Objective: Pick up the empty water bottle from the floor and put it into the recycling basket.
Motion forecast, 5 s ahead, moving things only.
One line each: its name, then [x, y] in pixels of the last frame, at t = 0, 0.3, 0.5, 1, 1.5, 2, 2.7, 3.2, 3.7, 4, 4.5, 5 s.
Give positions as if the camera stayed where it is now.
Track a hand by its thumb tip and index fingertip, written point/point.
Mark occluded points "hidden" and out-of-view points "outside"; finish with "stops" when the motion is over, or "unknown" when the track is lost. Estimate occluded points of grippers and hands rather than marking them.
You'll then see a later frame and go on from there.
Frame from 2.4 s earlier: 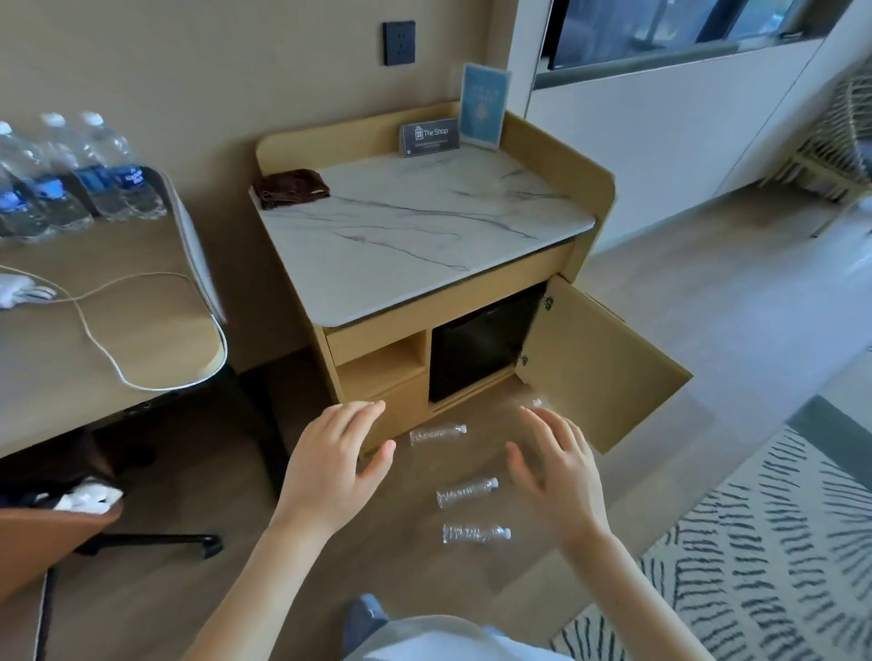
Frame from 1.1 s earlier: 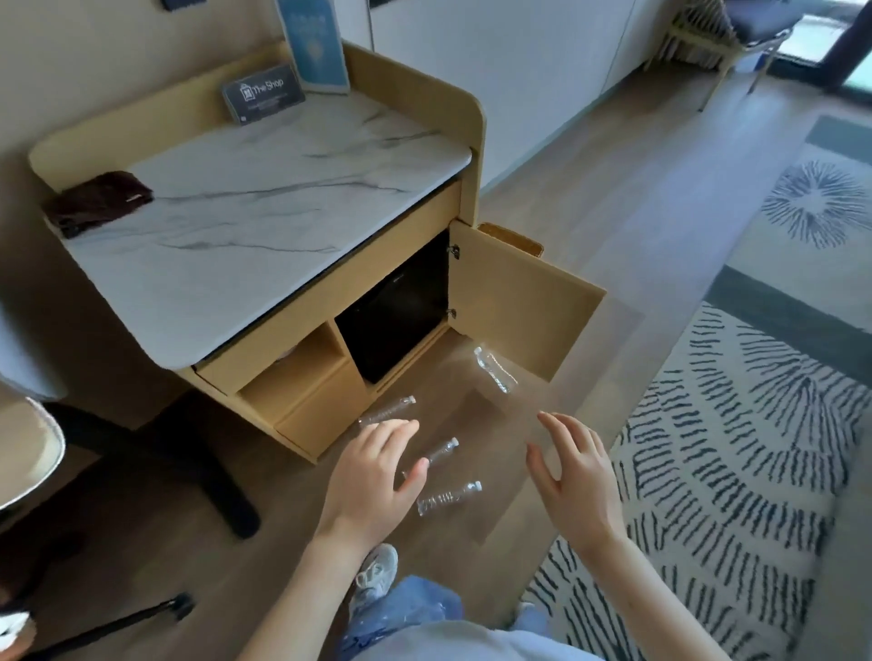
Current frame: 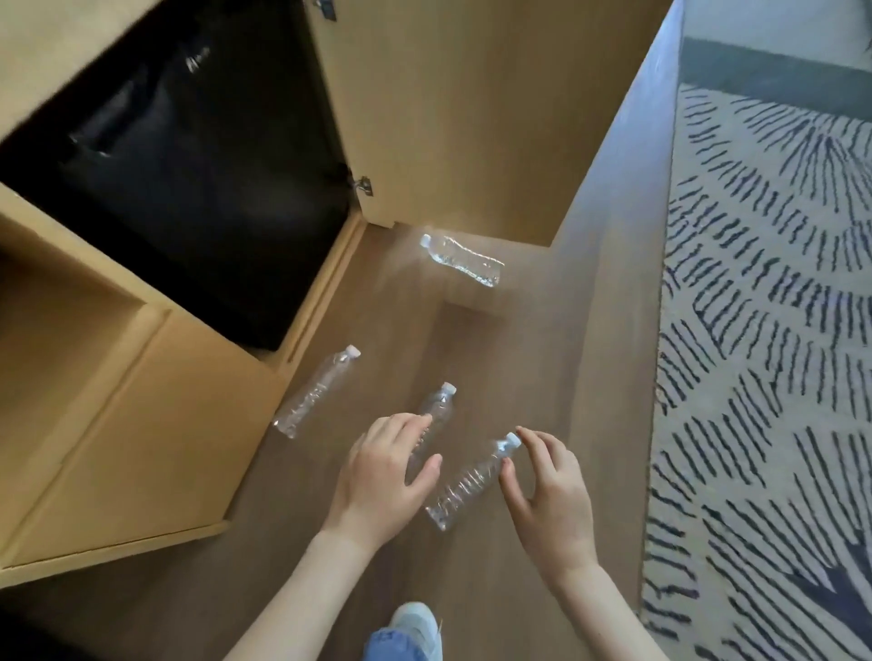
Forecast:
clear empty plastic bottle with white cap: [426, 427] [426, 427] [426, 427] [425, 425] [436, 444] [447, 447] hidden hidden hidden hidden hidden outside
clear empty plastic bottle with white cap: [471, 482] [471, 482] [471, 482] [468, 477] [501, 463] [552, 449] hidden hidden hidden hidden hidden outside
left hand: [434, 457]/[428, 424] [437, 455]/[435, 434] [433, 446]/[432, 427] [431, 441]/[412, 408] [445, 461]/[425, 431] [462, 470]/[433, 439] unknown
right hand: [508, 463]/[517, 435] [461, 474]/[470, 454] [467, 463]/[474, 446] [454, 466]/[499, 456] [486, 473]/[516, 463] [533, 461]/[571, 445] unknown

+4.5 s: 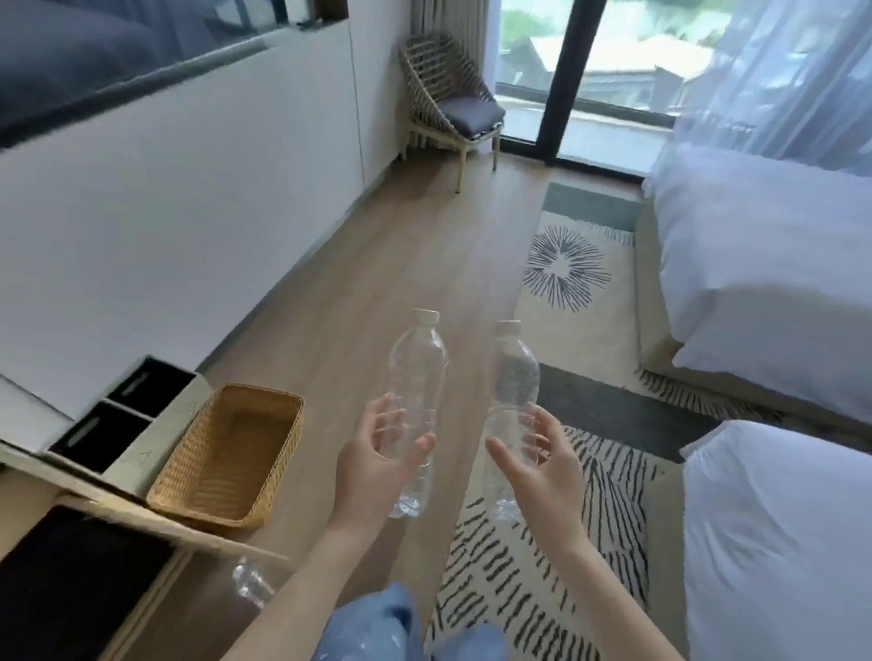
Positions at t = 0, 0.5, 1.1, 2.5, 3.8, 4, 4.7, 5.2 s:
clear empty plastic bottle with white cap: [414, 412] [306, 298] [163, 248] [166, 467] [184, 485] stops
clear empty plastic bottle with white cap: [508, 417] [373, 278] [228, 224] [181, 440] [197, 464] stops
left hand: [436, 437]/[402, 396] [328, 315]/[296, 301] [193, 263]/[156, 269] [184, 464]/[162, 477] [203, 484]/[177, 494] [203, 485]/[178, 494] [208, 486]/[184, 499] [180, 433]/[168, 438]
right hand: [485, 440]/[520, 404] [364, 299]/[379, 273] [233, 240]/[230, 220] [195, 447]/[180, 439] [210, 472]/[193, 464] [210, 472]/[194, 465] [213, 466]/[195, 456] [183, 403]/[171, 401]

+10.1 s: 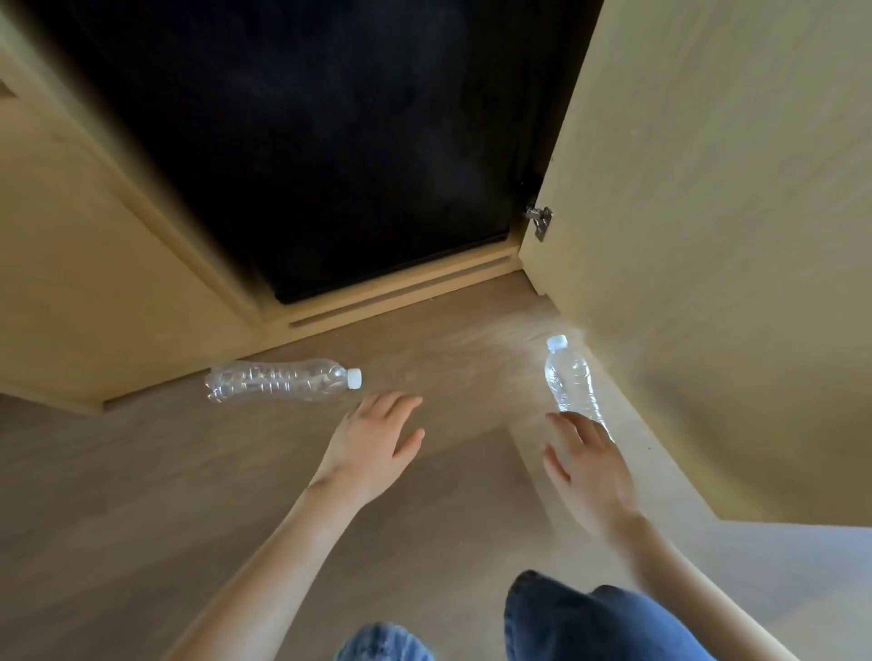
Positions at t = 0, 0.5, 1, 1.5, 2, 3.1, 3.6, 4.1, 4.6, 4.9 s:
clear empty plastic bottle with white cap: [282, 382] [281, 378] [360, 405] [396, 422] hidden hidden hidden hidden hidden hidden
clear empty plastic bottle with white cap: [575, 395] [575, 395] [530, 408] [543, 415] hidden hidden hidden hidden hidden hidden
left hand: [416, 429]/[414, 401] [308, 405]/[297, 345] [387, 411]/[365, 378] [415, 428]/[384, 413] unknown
right hand: [548, 449]/[551, 424] [550, 461]/[562, 412] [534, 464]/[543, 398] [525, 443]/[558, 404] unknown

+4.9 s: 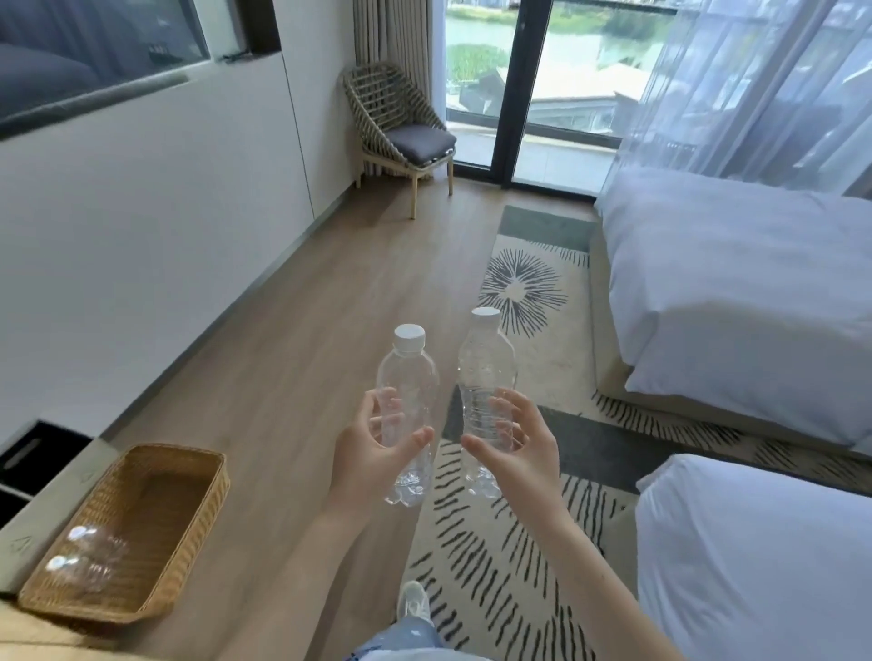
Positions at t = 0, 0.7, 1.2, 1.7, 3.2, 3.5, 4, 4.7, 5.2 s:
clear empty plastic bottle with white cap: [406, 413] [321, 246] [245, 292] [72, 371] [11, 424] [79, 471] [127, 497] stops
clear empty plastic bottle with white cap: [485, 402] [369, 228] [262, 245] [115, 290] [32, 377] [94, 432] [134, 467] [141, 473] [140, 476]
left hand: [435, 432]/[404, 397] [343, 247]/[315, 239] [267, 281]/[231, 292] [105, 355]/[57, 372] [28, 409]/outside [94, 460]/[68, 472] [143, 490]/[118, 496] stops
right hand: [459, 438]/[492, 391] [367, 255]/[369, 225] [280, 266]/[263, 245] [136, 311]/[115, 291] [38, 391]/[34, 379] [105, 444]/[100, 433] [146, 477]/[133, 467] [151, 486]/[139, 472] [151, 488]/[136, 474]

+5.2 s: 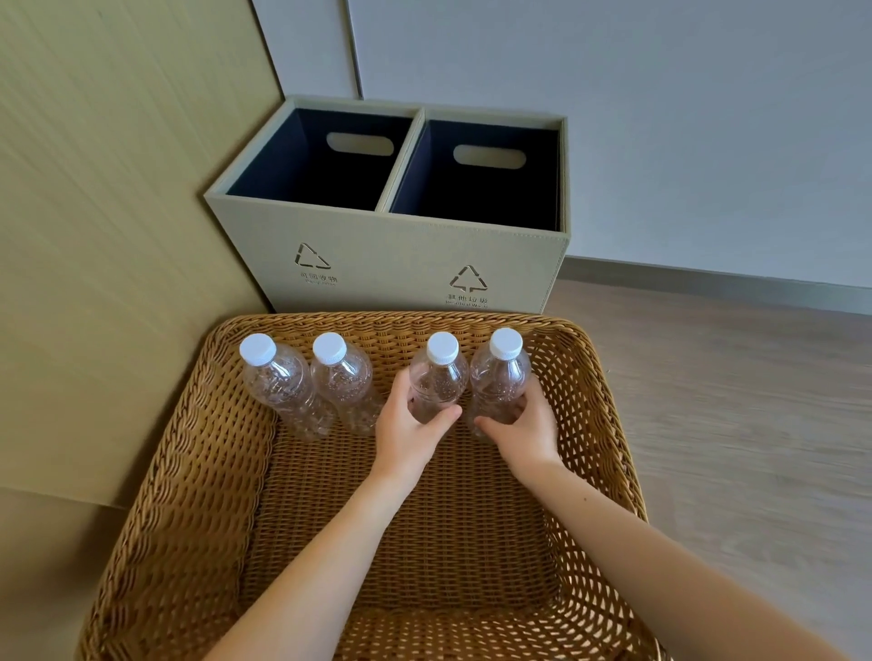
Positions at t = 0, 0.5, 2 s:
left hand: [458, 408]/[434, 365] [458, 416]/[429, 370] [452, 421]/[432, 383]

